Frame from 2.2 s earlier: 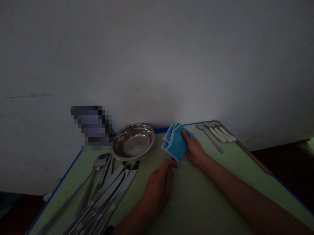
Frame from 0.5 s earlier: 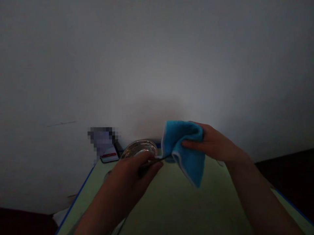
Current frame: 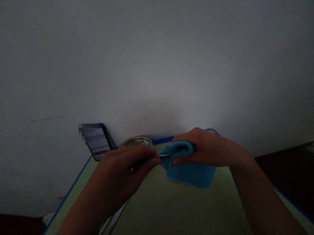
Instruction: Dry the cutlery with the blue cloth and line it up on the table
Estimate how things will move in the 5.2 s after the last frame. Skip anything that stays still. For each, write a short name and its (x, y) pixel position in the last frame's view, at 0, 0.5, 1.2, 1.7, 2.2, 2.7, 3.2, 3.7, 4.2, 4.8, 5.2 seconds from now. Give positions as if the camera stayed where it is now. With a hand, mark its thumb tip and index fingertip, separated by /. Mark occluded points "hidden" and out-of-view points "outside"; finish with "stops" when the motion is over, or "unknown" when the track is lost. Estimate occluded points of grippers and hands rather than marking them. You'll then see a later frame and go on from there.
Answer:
blue cloth: (187, 166) (184, 130) (189, 192) (184, 171) (181, 160) (180, 156) (185, 163) (183, 155) (185, 162) (191, 166) (188, 166)
round steel spoon: (168, 155) (162, 134) (159, 161) (162, 155) (163, 152) (159, 148) (158, 150) (159, 147) (162, 151) (164, 154) (161, 155)
left hand: (160, 161)/(159, 160) (154, 142)/(152, 140) (154, 147)/(147, 160) (146, 145)/(141, 154) (149, 142)/(145, 154) (149, 142)/(146, 153) (139, 148)/(139, 156) (145, 155)/(145, 157) (147, 154)/(153, 158) (127, 128)/(149, 140) (103, 130)/(144, 124)
right hand: (177, 164)/(170, 156) (181, 121)/(181, 117) (163, 180)/(160, 174) (182, 169)/(166, 153) (175, 160)/(173, 150) (174, 148)/(170, 149) (177, 159)/(171, 151) (174, 147)/(172, 143) (174, 156)/(174, 151) (177, 156)/(177, 151) (174, 157)/(175, 152)

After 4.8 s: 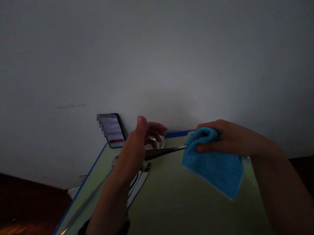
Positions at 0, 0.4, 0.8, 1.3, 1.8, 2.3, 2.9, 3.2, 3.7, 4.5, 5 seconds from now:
blue cloth: (213, 163) (211, 163) (211, 173) (200, 168) (211, 161) (198, 138) (197, 138) (195, 135) (201, 156) (207, 167) (191, 175)
round steel spoon: (182, 148) (179, 148) (182, 155) (178, 149) (182, 143) (174, 141) (175, 138) (172, 130) (175, 140) (183, 151) (172, 158)
left hand: (146, 116)/(167, 132) (123, 117)/(163, 114) (132, 119)/(170, 113) (175, 135)/(173, 144) (159, 139)/(155, 148) (162, 143)/(161, 161) (162, 145)/(163, 152) (159, 138)/(162, 142) (162, 144)/(162, 144) (159, 150)/(158, 161) (172, 162)/(166, 173)
right hand: (198, 151)/(196, 145) (194, 151)/(194, 146) (192, 164)/(191, 158) (185, 160)/(188, 156) (200, 151)/(195, 147) (194, 137)/(189, 131) (198, 135)/(189, 127) (202, 117)/(187, 118) (189, 146)/(184, 139) (193, 158)/(193, 157) (179, 168)/(182, 165)

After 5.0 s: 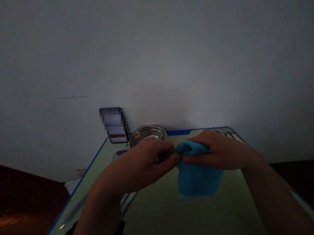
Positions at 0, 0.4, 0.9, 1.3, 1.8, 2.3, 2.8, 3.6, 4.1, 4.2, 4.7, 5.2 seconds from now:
blue cloth: (197, 171) (219, 164) (205, 153) (204, 150) (215, 155) (195, 153) (207, 155) (197, 137) (190, 131) (193, 132) (194, 151) (187, 154)
round steel spoon: (179, 153) (191, 152) (181, 143) (183, 152) (181, 149) (178, 146) (176, 144) (172, 134) (172, 134) (172, 134) (169, 143) (169, 150)
left hand: (179, 157)/(172, 168) (160, 148)/(155, 161) (145, 134)/(142, 149) (182, 156)/(176, 168) (178, 151)/(169, 164) (178, 149)/(166, 161) (172, 146)/(162, 159) (170, 138)/(159, 157) (173, 139)/(169, 145) (172, 140)/(170, 149) (170, 146)/(164, 159) (172, 151)/(168, 163)
right hand: (186, 163)/(188, 161) (207, 154)/(198, 148) (204, 152)/(194, 145) (200, 146)/(193, 140) (208, 150)/(196, 138) (189, 148)/(189, 142) (201, 147)/(190, 137) (199, 138)/(192, 126) (192, 125)/(190, 125) (189, 125)/(190, 126) (185, 146)/(182, 138) (183, 140)/(180, 133)

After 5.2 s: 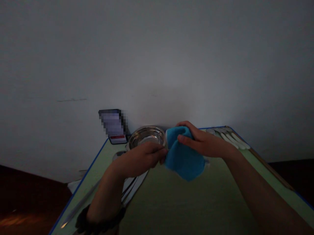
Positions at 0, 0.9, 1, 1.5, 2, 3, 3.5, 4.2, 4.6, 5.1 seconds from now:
blue cloth: (184, 155) (187, 149) (189, 152) (180, 141) (195, 137) (210, 171) (209, 174) (205, 175) (204, 175) (207, 175)
round steel spoon: (166, 150) (165, 145) (165, 145) (167, 141) (169, 136) (176, 154) (178, 151) (178, 154) (177, 155) (179, 153)
left hand: (168, 152)/(164, 163) (167, 146)/(160, 159) (167, 145)/(161, 159) (168, 144)/(164, 157) (164, 136)/(158, 155) (171, 149)/(169, 164) (167, 148)/(166, 157) (171, 150)/(170, 159) (173, 151)/(171, 161) (172, 150)/(173, 159)
right hand: (179, 140)/(177, 133) (181, 134)/(185, 140) (179, 148)/(180, 139) (180, 126)/(186, 137) (192, 124)/(194, 129) (191, 157)/(188, 154) (189, 160)/(186, 159) (182, 159)/(190, 163) (185, 158)/(190, 164) (183, 156)/(197, 164)

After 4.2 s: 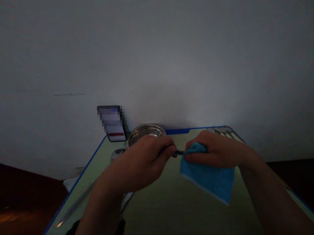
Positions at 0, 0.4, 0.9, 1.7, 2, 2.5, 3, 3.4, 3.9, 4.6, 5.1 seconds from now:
blue cloth: (209, 175) (207, 175) (211, 175) (211, 177) (212, 177) (212, 178) (203, 154) (185, 162) (200, 155) (188, 123) (203, 139)
round steel spoon: (182, 153) (180, 154) (183, 152) (182, 153) (182, 153) (182, 154) (176, 142) (189, 155) (174, 142) (166, 137) (176, 138)
left hand: (174, 149)/(173, 158) (176, 150)/(173, 160) (175, 149)/(175, 158) (175, 149)/(175, 158) (174, 149)/(174, 158) (172, 148)/(173, 159) (162, 139)/(161, 148) (174, 146)/(178, 153) (161, 140)/(161, 148) (163, 138)/(156, 155) (167, 139)/(166, 151)
right hand: (186, 159)/(192, 162) (187, 157)/(192, 163) (186, 155)/(199, 163) (184, 154)/(196, 164) (187, 155)/(195, 163) (196, 175)/(187, 159) (195, 151)/(195, 147) (179, 154)/(179, 155) (199, 151)/(195, 149) (192, 119)/(196, 129) (208, 139)/(199, 137)

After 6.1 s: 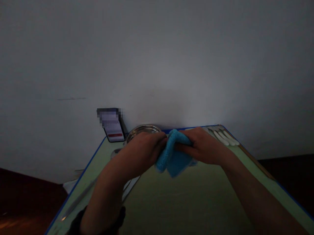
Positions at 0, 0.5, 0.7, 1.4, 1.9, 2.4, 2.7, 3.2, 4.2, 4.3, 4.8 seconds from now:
blue cloth: (174, 153) (185, 151) (189, 142) (170, 170) (173, 166) (186, 200) (185, 200) (187, 203) (189, 187) stops
round steel spoon: (170, 141) (169, 143) (165, 139) (157, 131) (160, 131) (158, 127) (158, 127) (160, 128) (171, 136) (172, 137) (180, 159)
left hand: (167, 142)/(168, 148) (159, 139)/(157, 149) (146, 136)/(143, 146) (143, 130)/(141, 140) (145, 130)/(142, 142) (143, 128)/(141, 138) (143, 129)/(141, 139) (146, 129)/(142, 140) (162, 133)/(160, 141) (166, 136)/(163, 142) (165, 137)/(165, 139)
right hand: (175, 148)/(176, 149) (186, 147)/(183, 146) (192, 140)/(191, 139) (182, 176)/(175, 160) (182, 169)/(179, 165) (188, 166)/(188, 154) (184, 176)/(190, 174) (189, 178)/(192, 178) (188, 146)/(180, 148) (185, 135)/(177, 141) (174, 148)/(178, 161)

